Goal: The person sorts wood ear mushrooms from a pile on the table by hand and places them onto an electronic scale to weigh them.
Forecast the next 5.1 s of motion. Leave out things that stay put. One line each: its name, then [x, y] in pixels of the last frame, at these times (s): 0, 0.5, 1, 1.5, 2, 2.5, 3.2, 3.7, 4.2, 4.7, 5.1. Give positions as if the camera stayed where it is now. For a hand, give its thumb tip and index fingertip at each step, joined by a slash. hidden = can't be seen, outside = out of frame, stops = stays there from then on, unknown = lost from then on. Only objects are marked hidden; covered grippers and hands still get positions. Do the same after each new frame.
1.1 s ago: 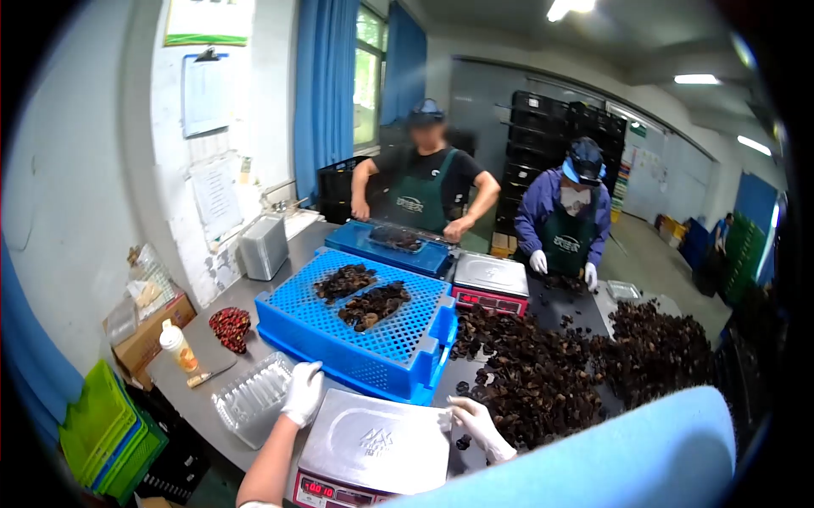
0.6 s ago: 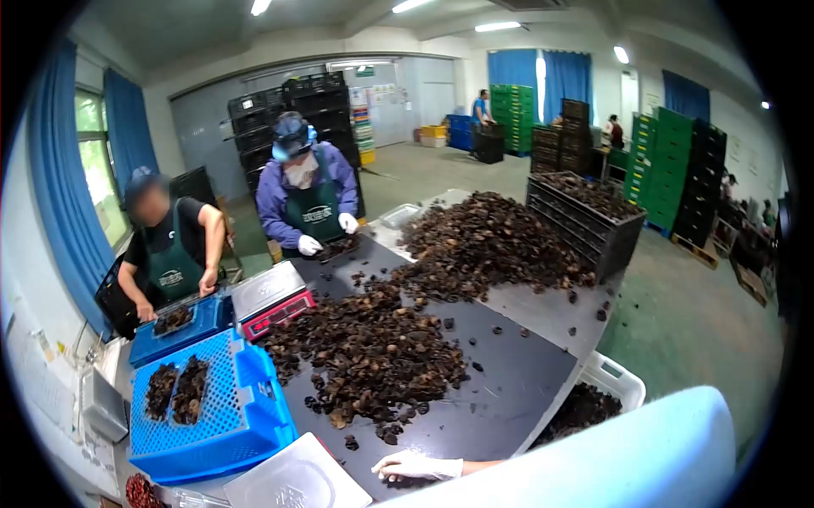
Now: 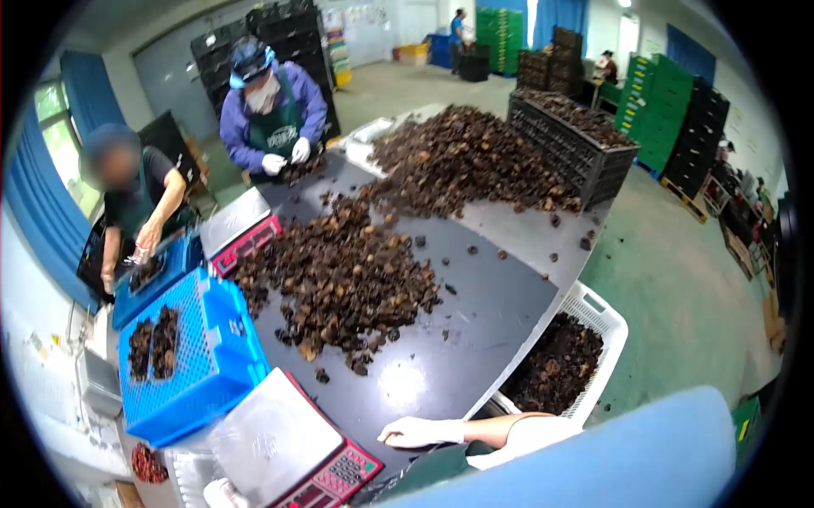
clear plastic tray: [210, 460] [271, 442] [263, 457] stops
handful of wood ear mushrooms: hidden hidden [384, 339] [389, 357] [385, 390] [397, 392] [399, 393] [396, 395] [395, 393] [393, 389] [385, 392]
brown wood ear mushroom piece: hidden hidden hidden hidden [444, 383] [444, 383] [447, 381] [490, 377] hidden hidden hidden
left hand: [228, 487]/[223, 481] [307, 460]/[291, 449] [377, 361]/[362, 345] [399, 377]/[390, 364] [394, 414]/[380, 399] [374, 414]/[362, 404] [421, 431]/[409, 427] [419, 450]/[412, 445] [460, 415]/[461, 395] [411, 408]/[408, 405] [361, 391]/[359, 387]
right hand: [388, 443]/[381, 439] [398, 321]/[396, 313] [406, 356]/[395, 337] [422, 384]/[402, 365] [389, 364]/[377, 343] [426, 365]/[415, 358] [464, 370]/[452, 359] [431, 391]/[423, 379] [524, 342]/[523, 329] [406, 349]/[401, 329] [426, 387]/[416, 380]

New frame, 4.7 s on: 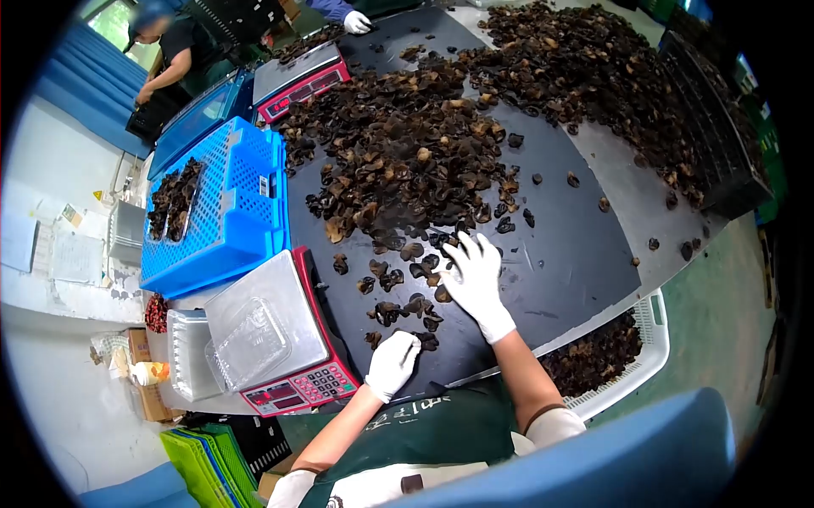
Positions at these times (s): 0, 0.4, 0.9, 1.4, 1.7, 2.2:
handful of wood ear mushrooms: [407, 320] [395, 323] [412, 315] [392, 323] [373, 335] [378, 342]
left hand: [418, 349]/[416, 344] [370, 309]/[369, 304] [416, 314]/[397, 284] [374, 306]/[370, 301] [352, 320]/[366, 312] [357, 329]/[377, 319]
right hand: [444, 275]/[447, 250] [445, 332]/[437, 322] [441, 320]/[438, 281] [412, 265]/[406, 244] [405, 246]/[401, 239] [385, 314]/[375, 308]

